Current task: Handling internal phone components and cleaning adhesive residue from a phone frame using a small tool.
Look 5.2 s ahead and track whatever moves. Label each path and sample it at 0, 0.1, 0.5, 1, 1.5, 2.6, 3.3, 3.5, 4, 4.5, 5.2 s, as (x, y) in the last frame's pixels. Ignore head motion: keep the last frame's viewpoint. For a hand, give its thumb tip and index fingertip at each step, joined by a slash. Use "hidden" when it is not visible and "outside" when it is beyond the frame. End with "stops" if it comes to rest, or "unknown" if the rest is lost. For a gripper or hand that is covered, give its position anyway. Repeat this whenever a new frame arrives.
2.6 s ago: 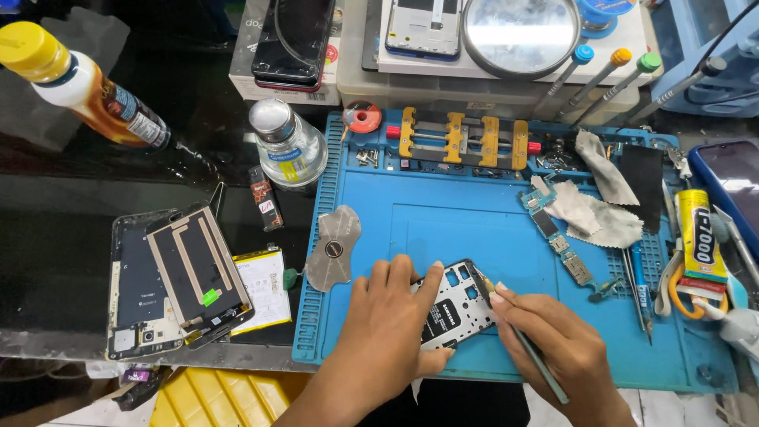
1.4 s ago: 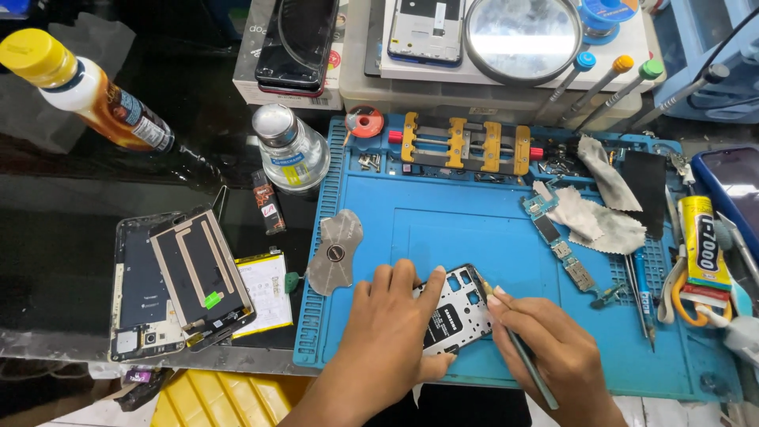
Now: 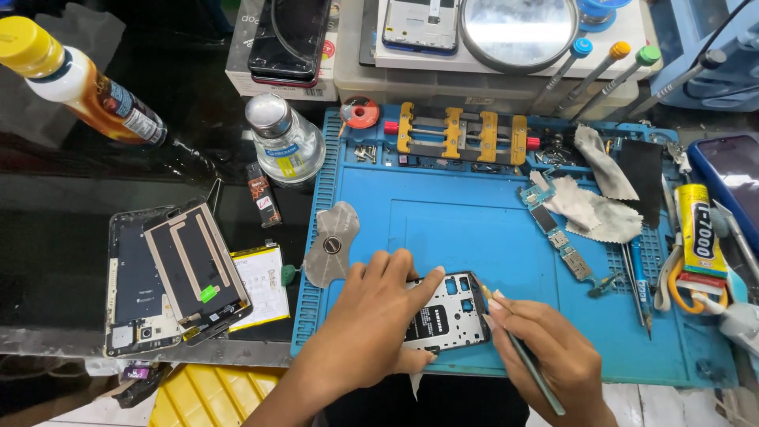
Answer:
right hand: (492, 330)/(494, 315) (490, 332)/(493, 313) (483, 329)/(489, 312) (477, 326)/(488, 320) (479, 327)/(490, 322) (479, 328)/(489, 321) (479, 324)/(490, 319) (480, 323)/(490, 318) (483, 326)/(494, 321) (483, 326)/(489, 315) (476, 334)/(481, 315)

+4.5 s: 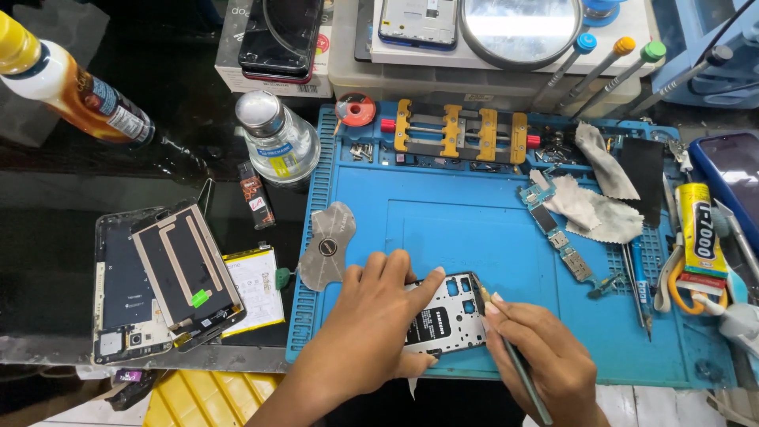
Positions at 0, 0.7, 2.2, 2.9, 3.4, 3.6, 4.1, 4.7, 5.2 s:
precision knife with gray-green handle and brass tip: (510, 349) (504, 352) (506, 348) (510, 349) (494, 352) (492, 351) (490, 350) (502, 348) (509, 349)
right hand: (482, 329)/(489, 318) (475, 337)/(481, 318) (475, 331)/(483, 318) (483, 331)/(486, 313) (469, 336)/(469, 319) (465, 336)/(468, 314) (461, 334)/(464, 311) (475, 327)/(479, 315) (480, 330)/(485, 313)

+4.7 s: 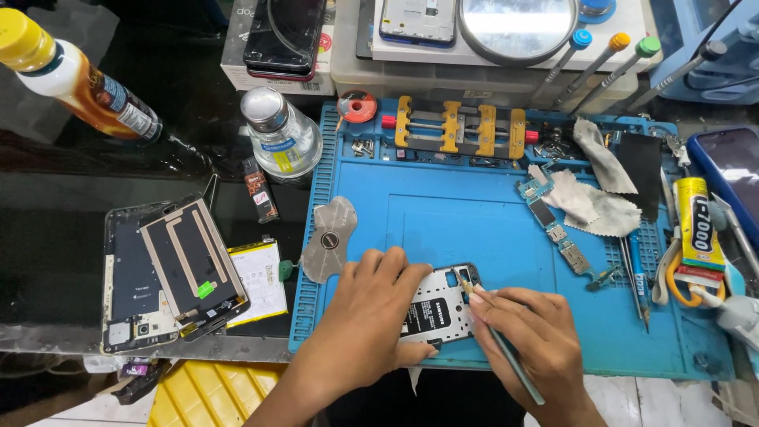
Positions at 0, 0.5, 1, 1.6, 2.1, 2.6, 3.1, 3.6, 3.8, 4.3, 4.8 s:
silver Samsung phone frame with black label: (419, 317) (419, 317) (419, 317) (417, 317) (417, 318) (413, 317) (411, 317) (403, 316) stops
precision knife with gray-green handle and brass tip: (498, 338) (504, 339) (495, 336) (505, 338) (510, 335) (506, 332) (510, 334) (459, 336) (457, 335) (456, 337) (466, 338)
left hand: (430, 353)/(429, 276) (431, 355)/(430, 276) (429, 355)/(430, 274) (429, 354)/(429, 273) (430, 357)/(428, 271) (432, 360)/(417, 301) (421, 370)/(401, 307) (418, 361)/(401, 307) (417, 357)/(400, 307) stops
right hand: (472, 319)/(475, 305) (477, 321)/(481, 304) (468, 322)/(472, 303) (480, 318)/(480, 301) (485, 316)/(488, 303) (480, 309)/(488, 299) (485, 308)/(493, 302) (434, 322)/(433, 306) (435, 322)/(434, 310) (432, 324)/(437, 315) (440, 324)/(445, 314)

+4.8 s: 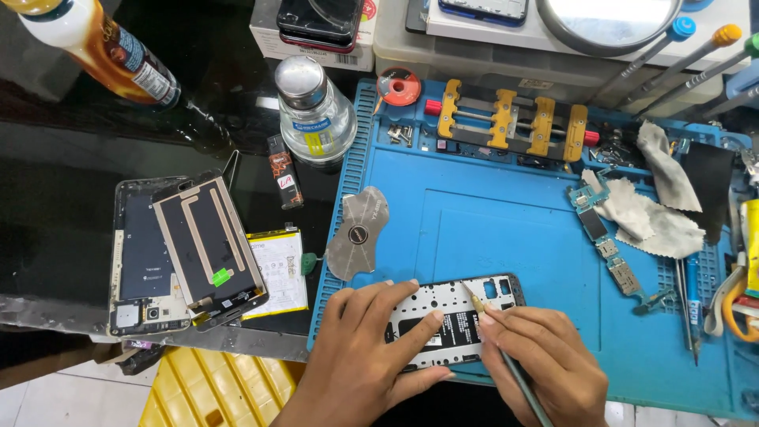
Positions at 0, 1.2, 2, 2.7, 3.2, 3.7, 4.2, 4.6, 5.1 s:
silver Samsung phone frame with black label: (439, 327) (438, 326) (439, 322) (458, 310) stops
precision knife with gray-green handle and brass tip: (508, 358) (501, 357) (527, 354) (544, 345) (548, 341) (558, 344) (544, 339) (545, 339) (557, 339)
left hand: (452, 371)/(438, 316) (450, 370)/(436, 317) (450, 365)/(437, 317) (466, 349)/(464, 306) stops
right hand: (477, 338)/(485, 329) (469, 346)/(475, 327) (490, 339)/(494, 319) (506, 327)/(513, 315) (518, 328)/(514, 309) (525, 329)/(525, 309) (510, 325)/(510, 304) (508, 324)/(509, 305) (526, 323)/(527, 305)

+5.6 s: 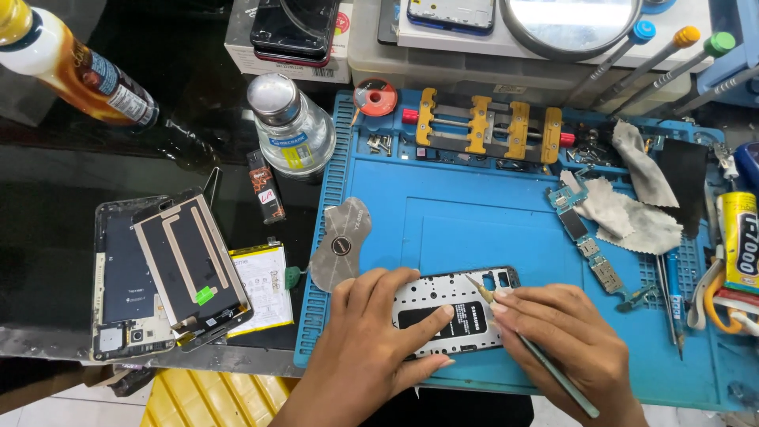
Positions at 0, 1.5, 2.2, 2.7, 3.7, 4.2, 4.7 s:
precision knife with gray-green handle and brass tip: (530, 345) (534, 343) (554, 343) (531, 347) (561, 344) (568, 345) (570, 341)
right hand: (497, 334)/(496, 315) (502, 325)/(499, 311) (519, 327)/(522, 306) (497, 337)/(493, 315) (525, 327)/(525, 306) (532, 326)/(532, 303) (536, 328)/(536, 303)

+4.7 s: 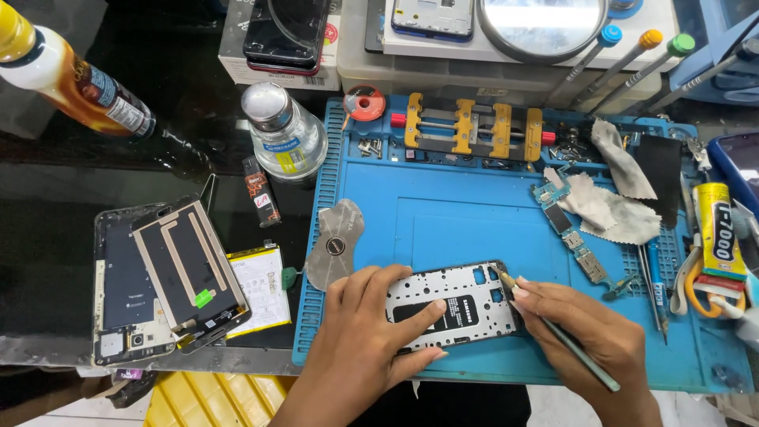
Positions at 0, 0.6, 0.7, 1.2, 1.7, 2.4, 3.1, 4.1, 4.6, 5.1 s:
precision knife with gray-green handle and brass tip: (554, 329) (527, 335) (525, 333) (525, 332) (519, 334) (535, 331) (513, 333) (556, 330) (546, 333) (546, 332)
right hand: (522, 318)/(521, 293) (493, 325)/(493, 302) (492, 325)/(492, 298) (494, 321)/(494, 298) (486, 323)/(486, 300) (500, 316)/(500, 299) (481, 321)/(478, 304) (521, 312)/(526, 291) (511, 319)/(514, 295) (513, 315)/(515, 295)

